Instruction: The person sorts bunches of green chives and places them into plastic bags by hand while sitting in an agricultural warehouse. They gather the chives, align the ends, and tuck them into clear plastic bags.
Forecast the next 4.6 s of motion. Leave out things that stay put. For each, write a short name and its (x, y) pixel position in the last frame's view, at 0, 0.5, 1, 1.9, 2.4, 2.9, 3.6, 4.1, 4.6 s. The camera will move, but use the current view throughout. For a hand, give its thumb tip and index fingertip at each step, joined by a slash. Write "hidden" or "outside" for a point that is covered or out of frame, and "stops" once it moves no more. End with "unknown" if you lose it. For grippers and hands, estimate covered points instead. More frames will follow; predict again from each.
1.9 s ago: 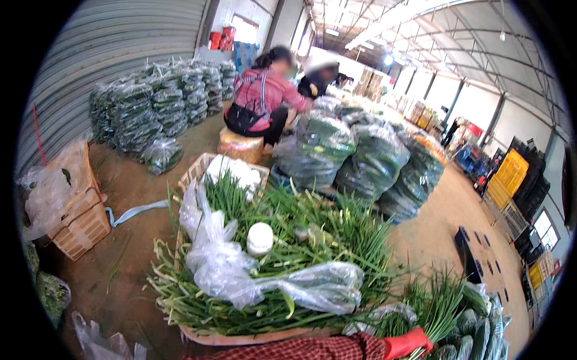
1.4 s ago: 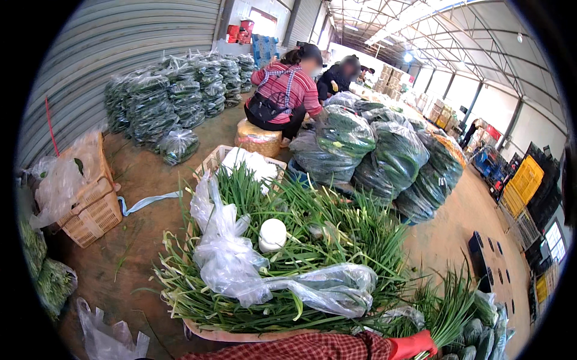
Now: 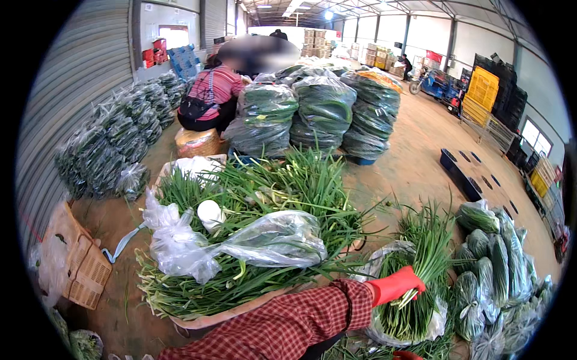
bunch of green chives: (427, 254) (438, 261) (435, 261) (430, 257) (433, 256) (434, 251) (415, 274) (422, 280) (407, 279)
left hand: (427, 288)/(423, 285) (429, 292)/(426, 292) (428, 297)/(426, 294) (423, 290)/(419, 291) (428, 287)/(426, 287) (428, 281)/(428, 283) (425, 281)/(403, 276) (428, 287)/(408, 286) (409, 289)/(394, 286)
right hand: outside/(401, 357) outside/(399, 354) outside/(395, 356) outside/(393, 355) outside outside outside outside outside

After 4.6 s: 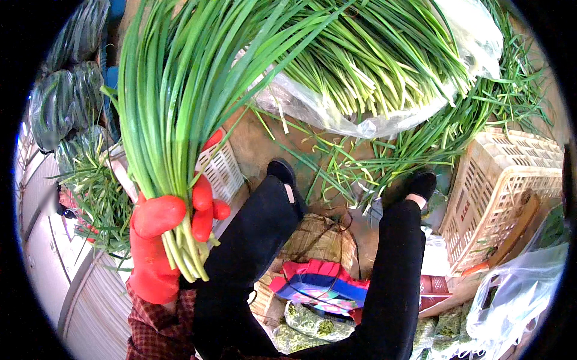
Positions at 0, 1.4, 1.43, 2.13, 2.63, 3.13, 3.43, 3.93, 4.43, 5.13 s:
bunch of green chives: (176, 117) (248, 236) (247, 237) (244, 246) (107, 86) (309, 114) (295, 267) (326, 348) hidden hidden
clear plastic bag of chives: (518, 283) (518, 283) (518, 283) (518, 283) (518, 283) (518, 283) (518, 283) (518, 283) (518, 283) (519, 330)
left hand: (173, 204)/(198, 149) (266, 322)/(278, 284) (264, 321)/(277, 288) (263, 328)/(277, 298) (271, 229)/(301, 185) (355, 183)/(365, 181) (345, 293)/(359, 276) (315, 283)/(285, 280) (413, 350)/(443, 314) unknown
right hand: (396, 174)/(400, 174) (385, 201)/(387, 199) (384, 201)/(386, 199) (386, 213)/(388, 211) (412, 229)/(416, 226) (445, 350)/(456, 339) (328, 353)/(362, 314) (287, 342)/(265, 304) unknown

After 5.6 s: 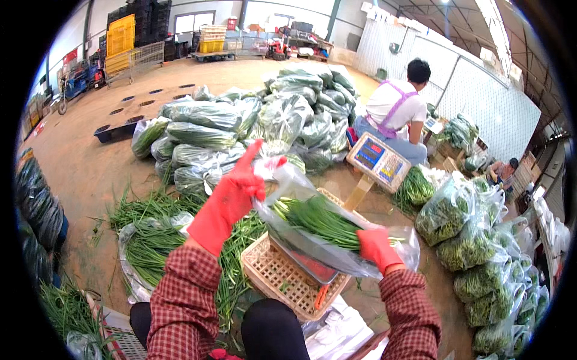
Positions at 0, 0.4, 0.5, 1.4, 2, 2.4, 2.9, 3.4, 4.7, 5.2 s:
bunch of green chives: hidden hidden hidden hidden hidden (167, 282) (163, 280) (155, 295) (162, 303) (161, 302)
clear plastic bag of chives: (332, 232) (337, 232) (342, 235) (320, 218) stops
left hand: (266, 184)/(272, 148) (285, 191)/(297, 145) (290, 201)/(300, 158) (155, 291)/(158, 286) (200, 297)/(192, 285) (197, 317)/(195, 308) (180, 294)/(178, 297) (173, 304)/(179, 302) (188, 318)/(195, 315) (192, 317)/(196, 315)
right hand: (368, 248)/(365, 237) (367, 241)/(371, 220) (366, 242)/(371, 218) (215, 232)/(215, 222) (188, 277)/(186, 275) (193, 280)/(190, 277) (191, 299)/(192, 286) (181, 298)/(180, 294) (199, 324)/(202, 323) (178, 302)/(189, 303)

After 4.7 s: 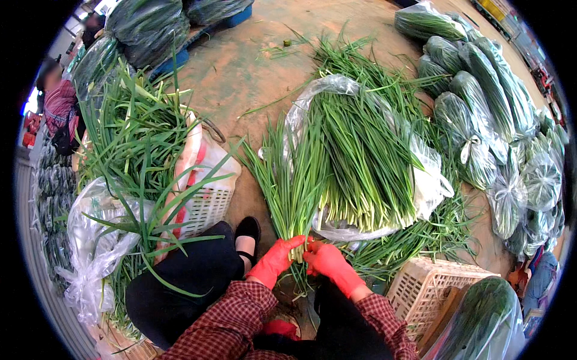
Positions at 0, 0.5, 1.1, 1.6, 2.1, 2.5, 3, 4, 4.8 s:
bunch of green chives: (290, 189) (291, 191) (287, 187) (305, 175) (289, 178) (298, 181) (292, 192) (295, 187) (261, 171)
left hand: (302, 238)/(310, 237) (309, 246)/(313, 246) (310, 229)/(313, 227) (325, 232)/(323, 225) (316, 228)/(318, 229) (317, 244)/(323, 236) (300, 235)/(314, 234) (303, 238)/(311, 235) (278, 212)/(288, 206)
right hand: (305, 256)/(307, 252) (315, 219)/(322, 226) (365, 234)/(362, 229) (322, 214)/(327, 199) (352, 234)/(341, 233) (314, 229)/(322, 211) (310, 216)/(315, 212) (403, 230)/(400, 224) (318, 202)/(328, 206)

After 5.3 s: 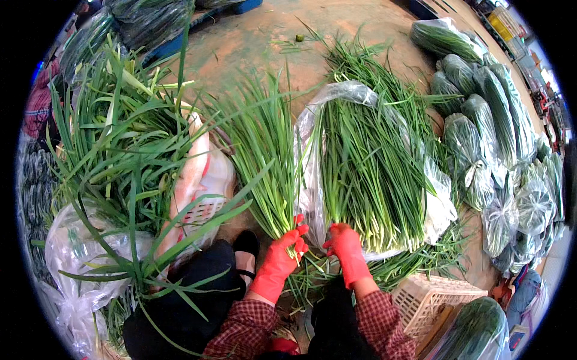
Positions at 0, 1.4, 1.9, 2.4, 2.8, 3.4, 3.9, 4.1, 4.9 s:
bunch of green chives: (270, 171) (286, 176) (283, 181) (302, 175) (301, 193) (296, 187) (304, 197) (302, 198) (292, 187)
left hand: (293, 235)/(300, 219) (295, 241)/(310, 218) (298, 233)/(304, 224) (312, 237)/(318, 223) (323, 243)/(328, 235) (309, 239)/(322, 234) (310, 249)/(324, 248) (305, 249)/(323, 249) (296, 247)/(311, 233)
right hand: (334, 227)/(335, 228) (396, 272)/(405, 264) (343, 231)/(346, 209) (377, 222)/(363, 220) (334, 246)/(341, 231) (295, 266)/(311, 234) (332, 230)/(332, 222) (338, 230)/(333, 226) (368, 230)/(377, 230)

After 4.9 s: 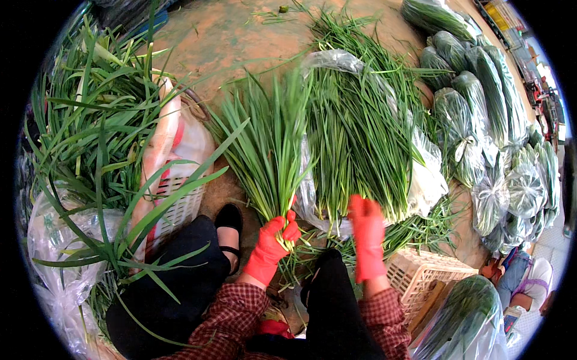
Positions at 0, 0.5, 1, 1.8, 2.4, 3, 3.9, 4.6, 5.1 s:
bunch of green chives: (270, 157) (274, 162) (283, 163) (274, 164) (286, 166) (330, 159) hidden outside (465, 358)
clear plastic bag of chives: (467, 319) (467, 319) (467, 319) (467, 319) (467, 319) (467, 319) (467, 319) outside (467, 359)
left hand: (277, 220)/(292, 205) (284, 230)/(299, 208) (303, 218)/(314, 215) (299, 217)/(304, 213) (288, 223)/(299, 222) (311, 237)/(300, 218) unknown
right hand: (352, 201)/(362, 201) (363, 205)/(359, 200) (320, 220)/(321, 217) (315, 188)/(329, 195) (292, 218)/(309, 222) (311, 215)/(311, 199) unknown

